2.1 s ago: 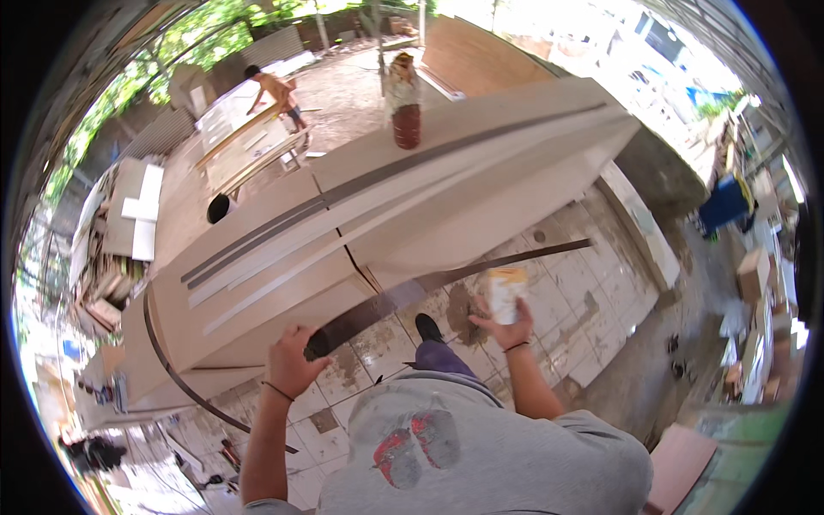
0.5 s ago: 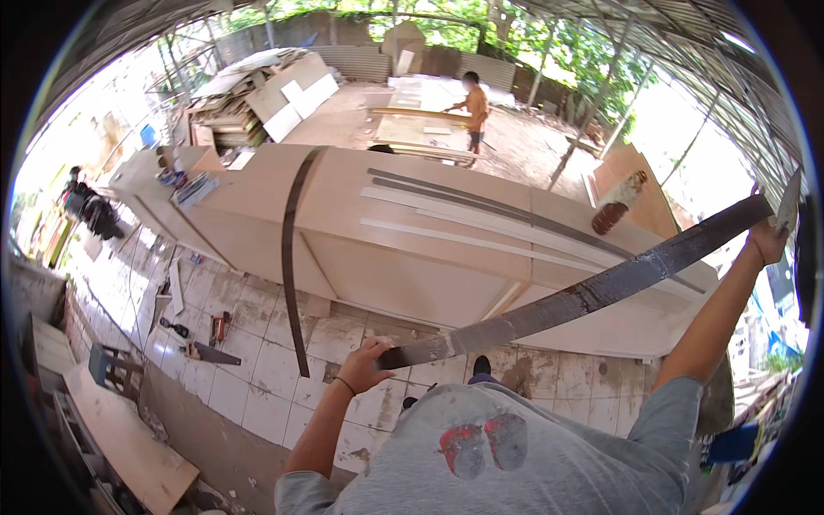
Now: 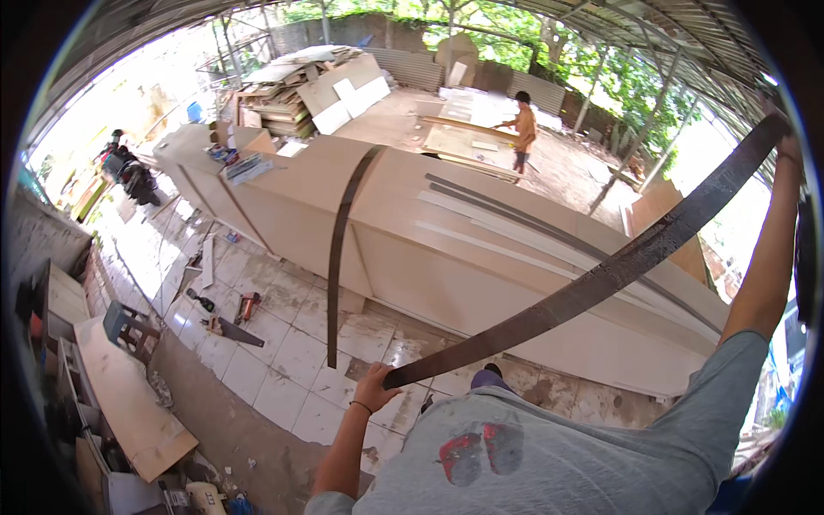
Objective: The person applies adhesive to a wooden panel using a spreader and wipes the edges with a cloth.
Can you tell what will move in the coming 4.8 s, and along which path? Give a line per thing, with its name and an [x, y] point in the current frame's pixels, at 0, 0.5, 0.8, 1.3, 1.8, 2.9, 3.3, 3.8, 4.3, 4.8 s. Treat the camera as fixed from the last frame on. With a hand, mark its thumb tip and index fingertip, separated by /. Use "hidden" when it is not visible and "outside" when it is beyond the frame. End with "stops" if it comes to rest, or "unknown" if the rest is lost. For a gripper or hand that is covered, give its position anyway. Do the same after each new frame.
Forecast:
long dark laminate strip, glossy brown: [615, 274] [463, 183] [366, 175] [298, 233] [286, 270] [351, 211] stops
white glue-stained spreader: [716, 94] outside outside [336, 123] [354, 154] [605, 333] [611, 420] [636, 435] [678, 397] [694, 362]
long dark laminate strip, matte grey: [582, 246] [582, 246] [582, 246] [582, 246] [582, 246] [582, 246] [582, 246] [582, 246] [589, 282] [587, 319]
left hand: [401, 391]/[395, 369] [374, 410]/[353, 397] [334, 429]/[311, 420] [284, 475]/[262, 466] [267, 439]/[254, 430] [323, 326]/[315, 307] [488, 308]/[492, 290] [593, 298]/[599, 282] [594, 299]/[598, 293] [603, 322]/[611, 312]

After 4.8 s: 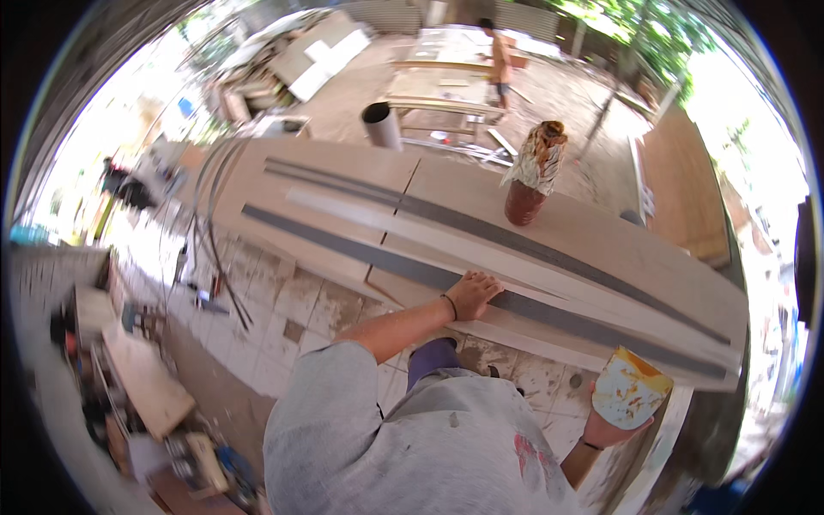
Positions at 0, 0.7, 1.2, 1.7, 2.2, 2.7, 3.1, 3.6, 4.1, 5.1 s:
white glue-stained spreader: [630, 389] [652, 446] [656, 465] [682, 436] [706, 412] [711, 415] [717, 399] [708, 393] stops
long dark laminate strip, matte grey: [479, 291] [561, 317] [593, 343] [639, 360] [664, 369] [686, 372] stops
left hand: [485, 300]/[499, 287] [477, 306]/[489, 282] [579, 353]/[590, 338] [618, 373]/[632, 356] [657, 377]/[665, 366] [675, 381]/[682, 372] stops
right hand: [652, 419]/[646, 384] [662, 476]/[668, 435] [658, 496]/[672, 457] [688, 465]/[694, 429] [714, 424]/[706, 402] [720, 431]/[715, 408] [714, 410]/[716, 395] [694, 405]/[705, 390] [700, 399]/[708, 386] [702, 399]/[711, 385]

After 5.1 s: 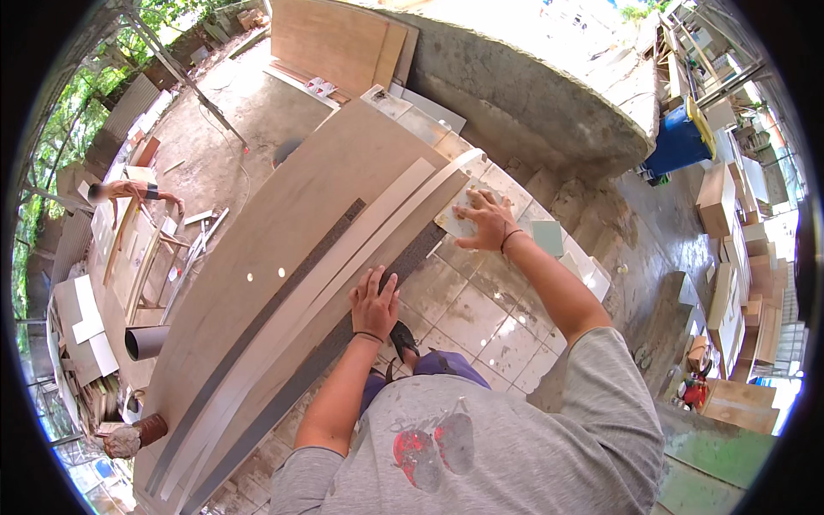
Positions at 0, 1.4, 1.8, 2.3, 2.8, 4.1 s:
white glue-stained spreader: [467, 211] [500, 227] [446, 235] [447, 231] [449, 234] [420, 259]
left hand: [394, 294]/[394, 277] [395, 292]/[395, 274] [396, 292]/[395, 275] [397, 290]/[398, 274] [397, 289]/[397, 273] [379, 305]/[366, 284]
right hand: [460, 243]/[457, 211] [492, 255]/[491, 231] [440, 272]/[437, 236] [437, 269]/[435, 234] [440, 268]/[439, 237] [409, 296]/[407, 260]

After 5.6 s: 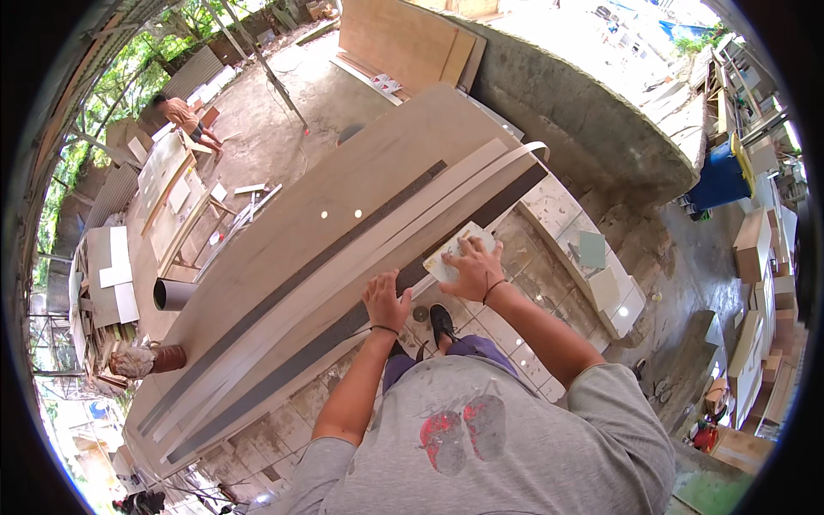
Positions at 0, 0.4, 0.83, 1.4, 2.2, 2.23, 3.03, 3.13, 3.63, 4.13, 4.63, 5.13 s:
white glue-stained spreader: [457, 255] [459, 251] [482, 270] [430, 275] [433, 269] [433, 269] [410, 294] [407, 293] [408, 290] [422, 301] [436, 308] [425, 299]
left hand: [409, 291]/[396, 271] [409, 291]/[398, 271] [410, 290]/[400, 270] [386, 313]/[374, 291] [392, 309]/[380, 291] [392, 309]/[380, 291] [369, 327]/[357, 307] [369, 327]/[357, 308] [370, 325]/[357, 305] [372, 324]/[359, 306] [200, 314]/[178, 345] [160, 337]/[152, 362]
right hand: [444, 289]/[445, 257] [445, 284]/[446, 253] [463, 305]/[467, 281] [417, 311]/[419, 277] [420, 301]/[423, 270] [420, 301]/[423, 270] [396, 329]/[401, 293] [393, 327]/[399, 292] [394, 322]/[400, 290] [408, 333]/[414, 303] [449, 308]/[438, 294] [454, 287]/[427, 274]

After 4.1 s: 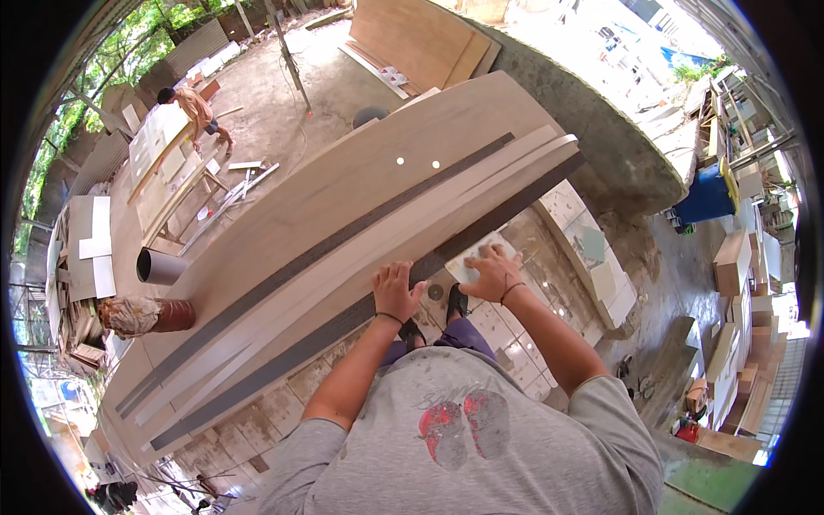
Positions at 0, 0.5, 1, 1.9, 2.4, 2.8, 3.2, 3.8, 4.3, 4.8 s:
white glue-stained spreader: [478, 260] [495, 265] [497, 250] [408, 271] [423, 335] [426, 349] [425, 352] [412, 323] [392, 290] [471, 247]
brown glue bottle wrapped in cloth: [146, 315] [146, 315] [152, 311] [264, 422] [356, 433] [357, 433] [354, 433] [359, 436] [323, 405] [173, 319]
left hand: [421, 285]/[411, 264] [224, 263]/[187, 301] [159, 295]/[144, 326] [276, 431]/[230, 376] [371, 442]/[349, 405] [363, 447]/[343, 416] [363, 445]/[339, 417] [372, 446]/[348, 405] [340, 408]/[320, 372] [184, 319]/[163, 305]
right hand: [463, 291]/[467, 264] [513, 263]/[495, 253] [532, 236]/[498, 228] [437, 273]/[411, 261] [446, 338]/[415, 334] [449, 352]/[413, 349] [449, 354]/[414, 351] [438, 335]/[401, 327] [433, 307]/[398, 289] [544, 243]/[477, 215]

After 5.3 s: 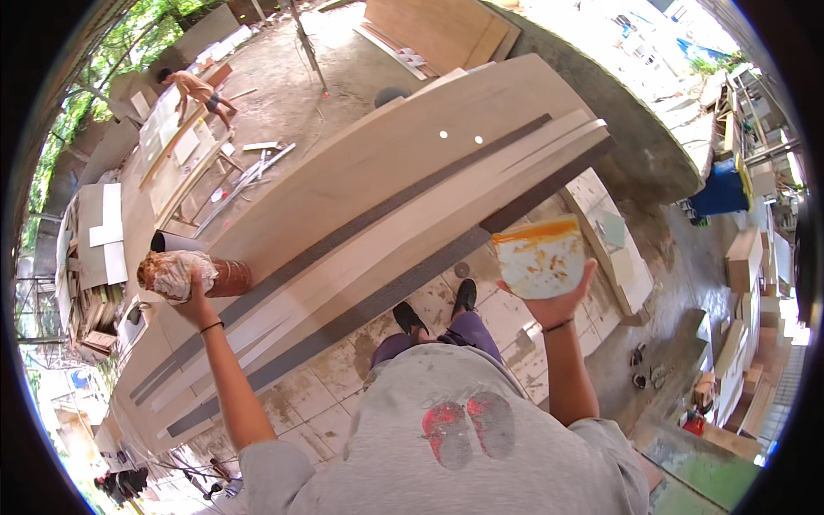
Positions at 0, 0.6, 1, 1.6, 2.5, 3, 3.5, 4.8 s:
white glue-stained spreader: [539, 257] [470, 259] [477, 265] [479, 252] [473, 246] [487, 272] [441, 277] [445, 293]
left hand: [196, 266]/[167, 269] [223, 297]/[185, 325] [407, 308]/[394, 282] [405, 300]/[396, 283] unknown
right hand: [595, 262]/[547, 231] [456, 291]/[464, 254] [463, 300]/[469, 265] [467, 286]/[472, 253] [461, 280]/[464, 248] [478, 303]/[482, 273] [428, 313]/[430, 279] [436, 323]/[440, 288]

